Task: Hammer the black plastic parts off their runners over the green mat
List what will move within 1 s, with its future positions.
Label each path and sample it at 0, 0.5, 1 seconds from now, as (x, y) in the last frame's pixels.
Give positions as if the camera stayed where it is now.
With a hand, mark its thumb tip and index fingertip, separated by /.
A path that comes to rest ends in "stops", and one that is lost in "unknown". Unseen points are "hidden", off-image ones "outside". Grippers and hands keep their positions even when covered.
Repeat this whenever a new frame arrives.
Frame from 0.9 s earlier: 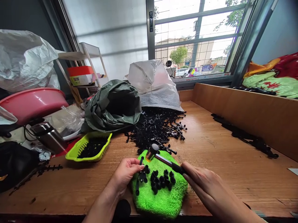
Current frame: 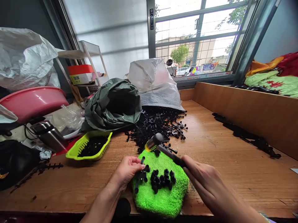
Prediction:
small mallet with black handle and yellow tip: (172, 157) (169, 169) (197, 169)
left hand: (149, 167)/(145, 167) (150, 168)/(144, 168) (141, 165)/(138, 163)
right hand: (183, 170)/(181, 176) (184, 176)/(179, 179) (210, 181)/(200, 179)

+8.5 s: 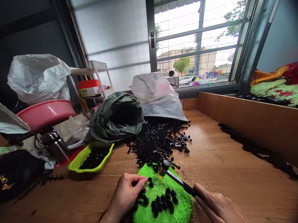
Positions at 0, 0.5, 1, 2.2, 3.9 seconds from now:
black plastic runner with round parts: (142, 193) (143, 194) (143, 195) (127, 176) (141, 174)
left hand: (148, 179)/(149, 188) (148, 180)/(150, 187) (146, 179)/(147, 192) (130, 176)/(128, 171) (144, 172)/(138, 171)

